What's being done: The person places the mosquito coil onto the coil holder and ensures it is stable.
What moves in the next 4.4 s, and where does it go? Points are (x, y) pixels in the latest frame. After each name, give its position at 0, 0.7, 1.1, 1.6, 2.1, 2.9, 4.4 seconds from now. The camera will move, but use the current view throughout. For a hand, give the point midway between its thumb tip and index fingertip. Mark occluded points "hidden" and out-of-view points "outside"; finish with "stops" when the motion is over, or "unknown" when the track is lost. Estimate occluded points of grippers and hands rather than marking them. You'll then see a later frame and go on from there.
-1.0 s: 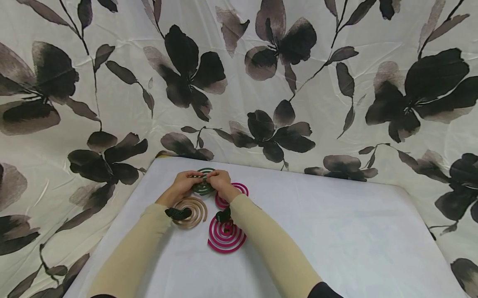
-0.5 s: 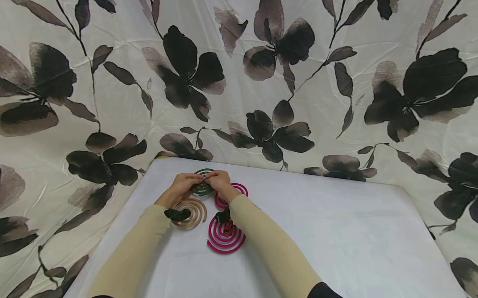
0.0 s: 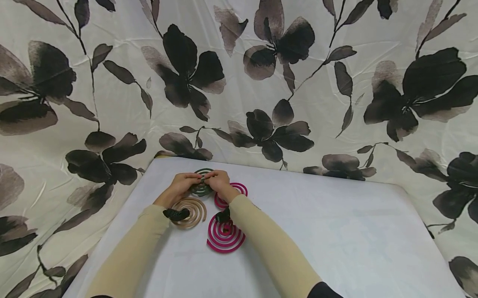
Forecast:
right hand: (198, 179) (198, 178) (197, 177) (197, 178) (198, 178) (198, 179) (208, 174)

